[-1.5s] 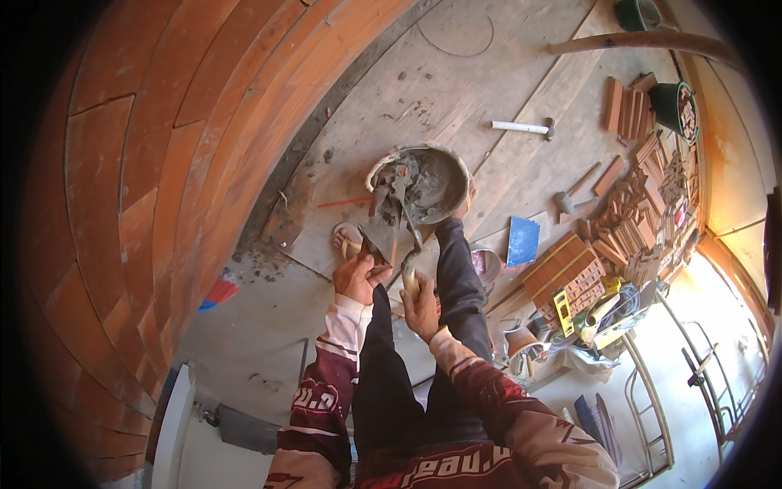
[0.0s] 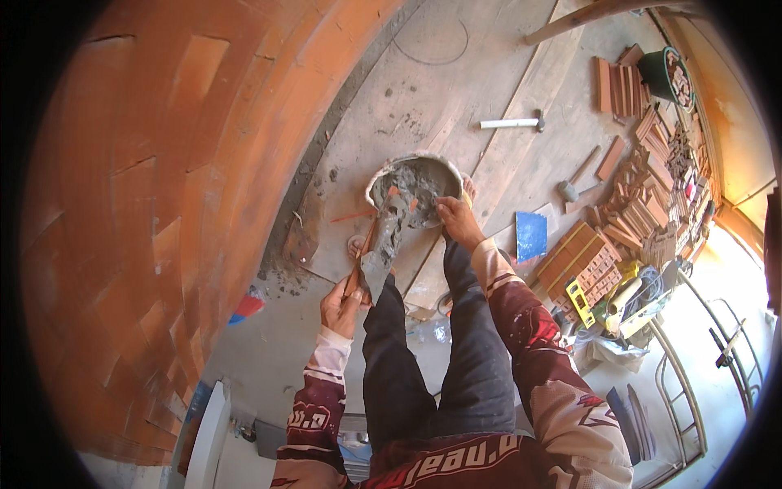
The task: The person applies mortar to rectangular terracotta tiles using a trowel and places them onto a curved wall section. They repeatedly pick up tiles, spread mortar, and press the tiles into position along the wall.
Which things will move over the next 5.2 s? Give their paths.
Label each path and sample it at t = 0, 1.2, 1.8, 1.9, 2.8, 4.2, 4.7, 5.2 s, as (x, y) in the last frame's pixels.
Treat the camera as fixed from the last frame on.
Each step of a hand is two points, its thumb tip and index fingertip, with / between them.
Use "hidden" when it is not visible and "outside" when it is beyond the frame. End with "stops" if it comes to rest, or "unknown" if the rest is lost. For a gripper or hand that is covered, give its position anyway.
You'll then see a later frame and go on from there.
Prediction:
wooden-handled trowel: (428, 210) outside hidden hidden hidden hidden hidden hidden
left hand: (358, 292)/(361, 274) outside unknown

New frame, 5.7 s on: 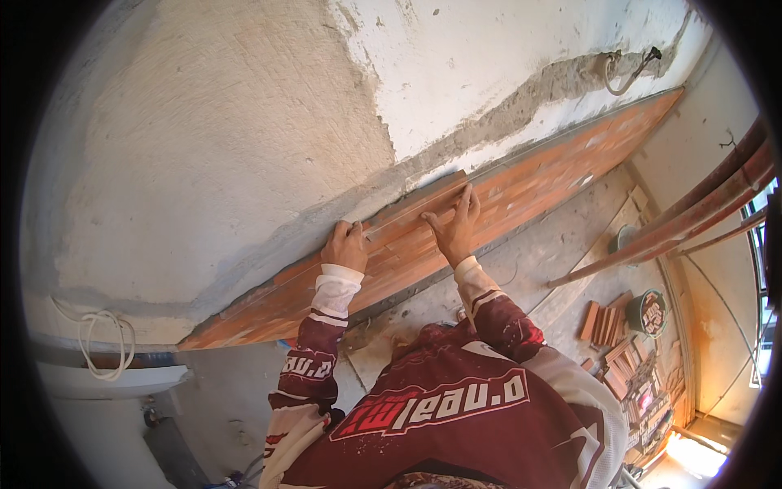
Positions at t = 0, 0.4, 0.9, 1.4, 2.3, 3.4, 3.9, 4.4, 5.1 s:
left hand: (362, 235)/(358, 224) (361, 237)/(358, 225) (359, 237)/(356, 226) (357, 233)/(357, 226) (359, 236)/(359, 231) (358, 234)/(358, 231) (356, 234)/(355, 229) (348, 237)/(344, 225) (361, 288)/(347, 272)
right hand: (425, 215)/(470, 185) (424, 217)/(470, 187) (424, 215)/(469, 187) (439, 209)/(471, 183) (444, 205)/(468, 184) (451, 203)/(467, 183) (467, 205)/(479, 186) (473, 260)/(479, 249) (528, 323)/(532, 321)

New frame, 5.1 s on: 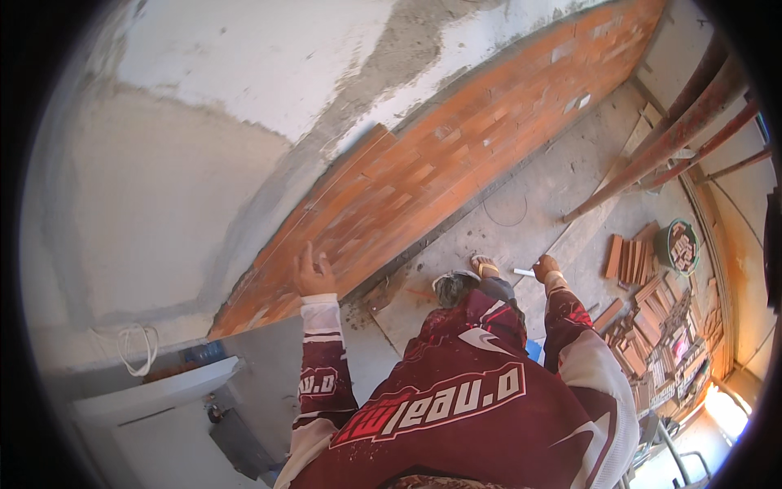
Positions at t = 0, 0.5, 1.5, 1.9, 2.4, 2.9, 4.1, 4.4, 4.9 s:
left hand: (322, 256)/(309, 244) (405, 361)/(397, 354) (420, 352)/(422, 353) (450, 385)/(447, 384) (408, 364)/(404, 362) (399, 359)/(396, 356) (404, 354)/(402, 354) (402, 351)/(402, 351) (401, 360)/(398, 357)
right hand: (533, 265)/(539, 262) (461, 327)/(463, 309) (411, 240)/(414, 216) (386, 162)/(388, 122) (360, 179)/(363, 138) (347, 200)/(346, 162) (320, 211)/(331, 172) (335, 198)/(349, 150) (378, 163)/(381, 113)

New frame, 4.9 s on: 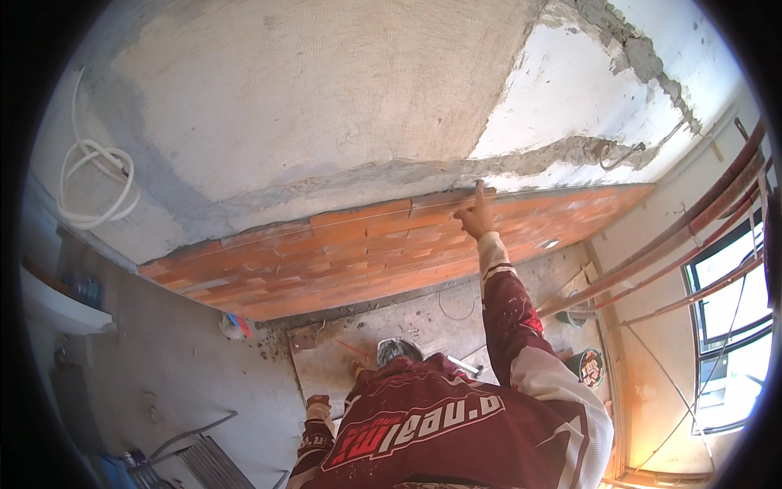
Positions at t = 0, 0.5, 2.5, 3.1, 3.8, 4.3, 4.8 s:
left hand: (331, 405)/(326, 401) (333, 398)/(331, 398) (373, 378)/(371, 382) (393, 378)/(386, 382) (375, 449)/(372, 450) (348, 414)/(345, 418) (318, 407)/(315, 404)
right hand: (461, 213)/(482, 182) (468, 213)/(477, 186) (625, 261)/(640, 275) (584, 284)/(599, 276) (453, 249)/(451, 248) (447, 215)/(446, 217) (425, 255)/(423, 262)

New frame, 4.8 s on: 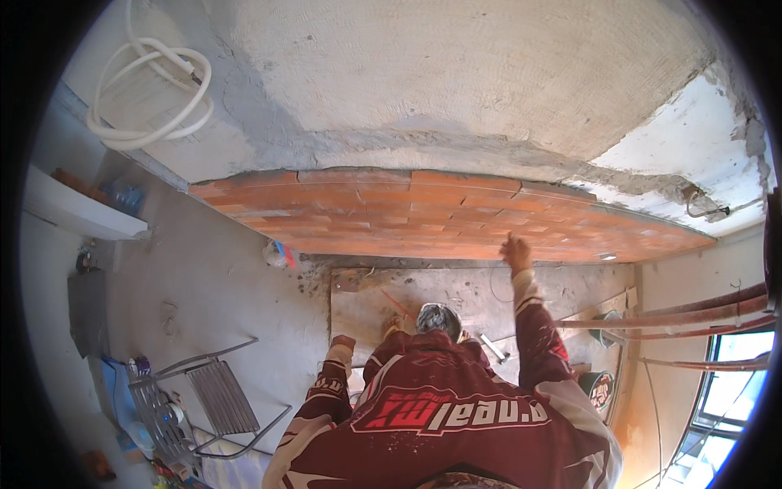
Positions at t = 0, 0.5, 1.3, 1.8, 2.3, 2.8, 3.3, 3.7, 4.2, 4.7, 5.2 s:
plain terracotta tile: hidden (555, 372) (555, 372) (555, 372) (555, 372) (555, 372) (556, 368) (556, 373) (568, 387) (577, 367) (602, 285)
left hand: (350, 350)/(348, 346) (345, 332)/(343, 331) (351, 333)/(348, 330) (364, 304)/(361, 304) (394, 305)/(395, 303) (526, 378)/(522, 373) (436, 369)/(428, 372) (493, 384)/(482, 382) (549, 373)/(533, 366) (543, 345)/(540, 342) (571, 274)/(571, 273)
right hand: (510, 232)/(505, 239) (496, 345)/(495, 342) (467, 356)/(477, 348) (466, 413)/(477, 413) (504, 405)/(499, 409) (512, 409)/(517, 414) (537, 371)/(547, 380) (543, 375)/(538, 372) (554, 411)/(551, 395) (576, 386)/(589, 358) (619, 297)/(613, 293)

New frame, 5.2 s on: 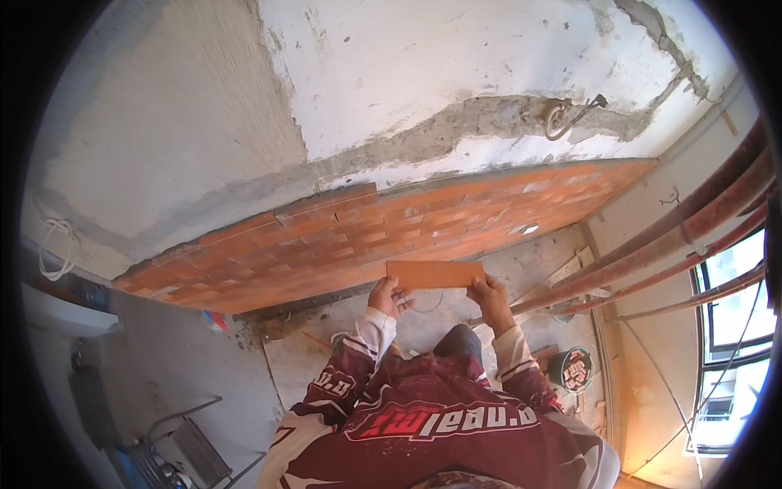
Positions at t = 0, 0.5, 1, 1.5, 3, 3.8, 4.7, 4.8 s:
plain terracotta tile: (435, 274) (430, 205) (425, 188) (419, 188) stops
left hand: (392, 274)/(399, 273) (386, 223)/(387, 223) (376, 210)/(376, 211) (370, 211)/(370, 210) stops
right hand: (476, 278)/(470, 275) (472, 196)/(464, 194) (465, 187)/(463, 178) (463, 184)/(462, 187) (464, 185)/(462, 183) stops

